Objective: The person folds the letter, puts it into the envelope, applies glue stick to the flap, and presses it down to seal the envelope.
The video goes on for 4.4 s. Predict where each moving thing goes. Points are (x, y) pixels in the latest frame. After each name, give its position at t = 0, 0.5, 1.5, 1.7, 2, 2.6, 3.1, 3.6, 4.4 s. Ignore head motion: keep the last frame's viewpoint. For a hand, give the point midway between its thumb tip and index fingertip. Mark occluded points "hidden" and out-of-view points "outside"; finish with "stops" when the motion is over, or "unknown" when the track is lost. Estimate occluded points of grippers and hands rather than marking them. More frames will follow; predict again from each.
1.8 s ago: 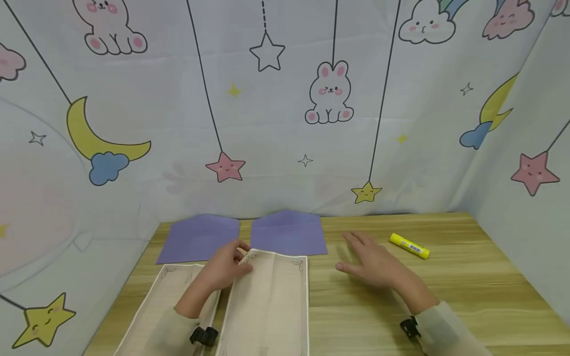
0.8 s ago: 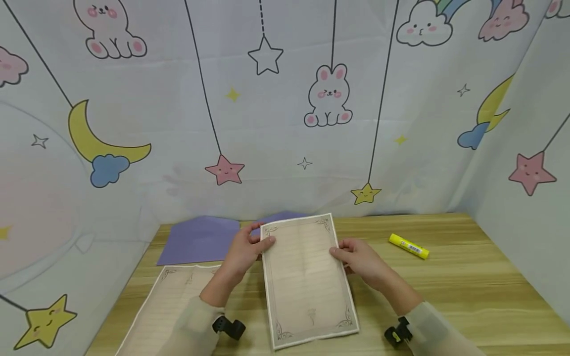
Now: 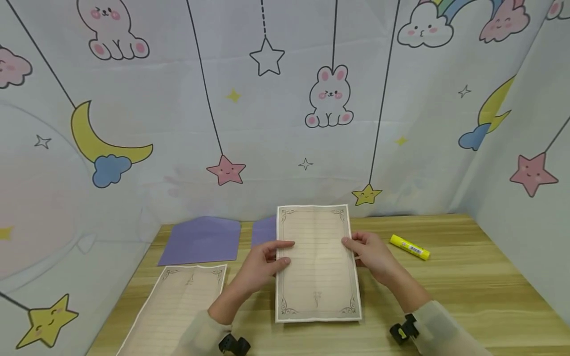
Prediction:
cream letter paper with ornate border: (315, 260) (312, 255) (311, 251) (310, 251) (312, 256) (322, 269) (320, 290) (312, 262) (317, 253)
left hand: (288, 250) (283, 244) (281, 241) (282, 242) (280, 245) (282, 258) (300, 268) (287, 253) (291, 254)
right hand: (336, 238) (338, 234) (332, 244) (332, 244) (334, 242) (333, 233) (317, 242) (332, 235) (337, 234)

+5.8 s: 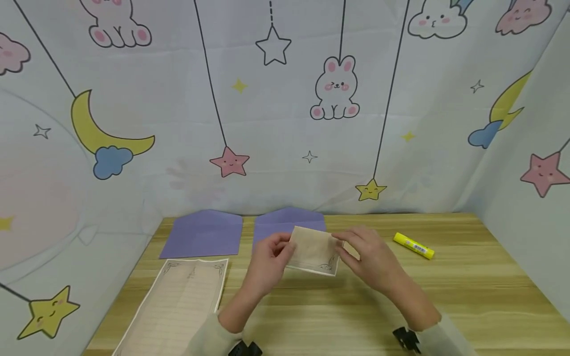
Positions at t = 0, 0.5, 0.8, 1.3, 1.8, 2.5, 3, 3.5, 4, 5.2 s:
cream letter paper with ornate border: (313, 251) (322, 264) (320, 266) (325, 253) (321, 258) (319, 264) (313, 252) (329, 272) (321, 284) (314, 258)
left hand: (293, 240) (312, 257) (314, 259) (301, 253) (306, 255) (306, 251) (290, 239) (304, 266) (309, 271) (297, 253)
right hand: (328, 243) (318, 253) (316, 258) (332, 247) (324, 252) (322, 253) (338, 240) (336, 241) (322, 243) (321, 251)

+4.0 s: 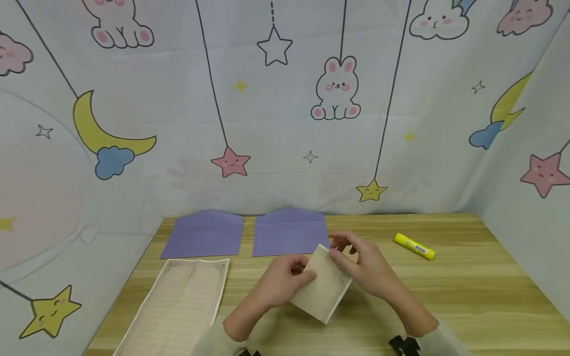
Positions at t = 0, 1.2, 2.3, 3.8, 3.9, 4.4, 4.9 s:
cream letter paper with ornate border: (322, 284) (315, 258) (351, 243) (352, 246) (352, 246) (351, 247) (345, 244)
purple envelope: (290, 232) (290, 232) (293, 232) (303, 294) (303, 294) (301, 290) (297, 268)
left hand: (310, 271) (298, 253) (272, 233) (272, 271) (271, 276) (270, 268) (269, 238)
right hand: (323, 243) (322, 251) (357, 238) (358, 241) (358, 241) (357, 242) (353, 238)

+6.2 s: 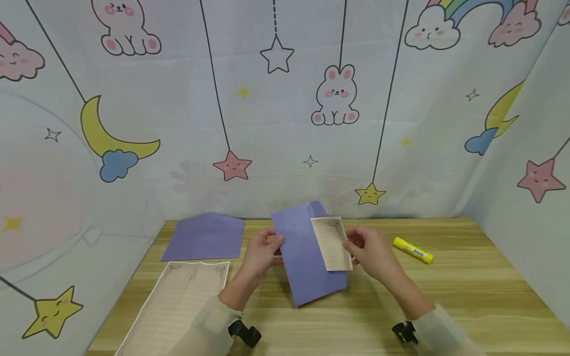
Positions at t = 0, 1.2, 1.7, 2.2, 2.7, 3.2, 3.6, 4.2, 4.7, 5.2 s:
cream letter paper with ornate border: (331, 244) (332, 245) (335, 244) (337, 245) (341, 266) hidden hidden hidden hidden hidden
purple envelope: (305, 254) (315, 249) (317, 246) (322, 247) (324, 246) (325, 247) (326, 250) (311, 235) (302, 223) (308, 225)
left hand: (281, 234) (287, 231) (289, 231) (293, 233) (294, 234) (294, 235) (295, 237) (285, 234) (285, 234) (274, 229)

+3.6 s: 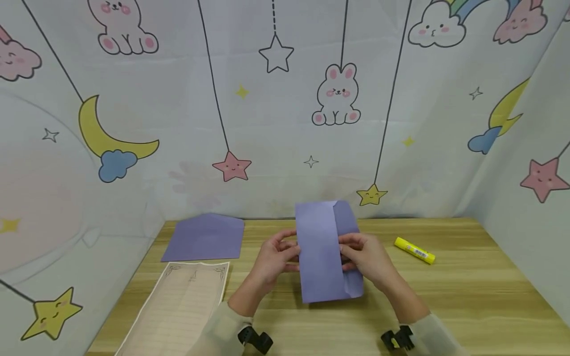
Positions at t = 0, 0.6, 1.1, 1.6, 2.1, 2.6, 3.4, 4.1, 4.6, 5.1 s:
purple envelope: (326, 251) (311, 236) (301, 225) (308, 226) (318, 239) (324, 256) (325, 262) stops
yellow glue stick: (415, 250) (415, 250) (415, 250) (415, 250) (415, 250) (415, 250) (415, 250) (407, 246) (401, 243) (400, 243)
left hand: (296, 238) (286, 235) (285, 235) (274, 230) (275, 237) (280, 255) (282, 262) (282, 237) (285, 238) (286, 239)
right hand: (330, 243) (339, 232) (335, 236) (340, 235) (350, 241) (355, 256) (357, 261) (375, 240) (393, 240) (394, 245)

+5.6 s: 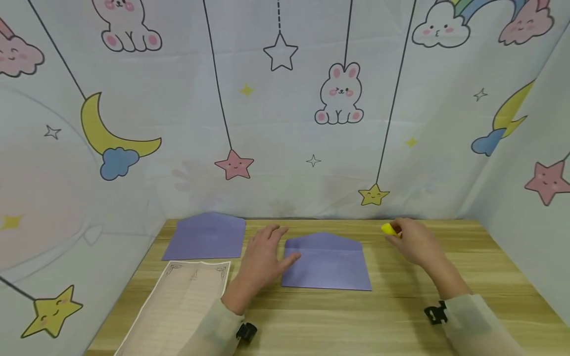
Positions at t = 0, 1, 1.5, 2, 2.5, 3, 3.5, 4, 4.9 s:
yellow glue stick: (390, 229) (327, 246) (322, 246) stops
left hand: (289, 239) (318, 248) (317, 249) (315, 249) (312, 250) stops
right hand: (380, 233) (328, 238) (322, 241) (323, 242) stops

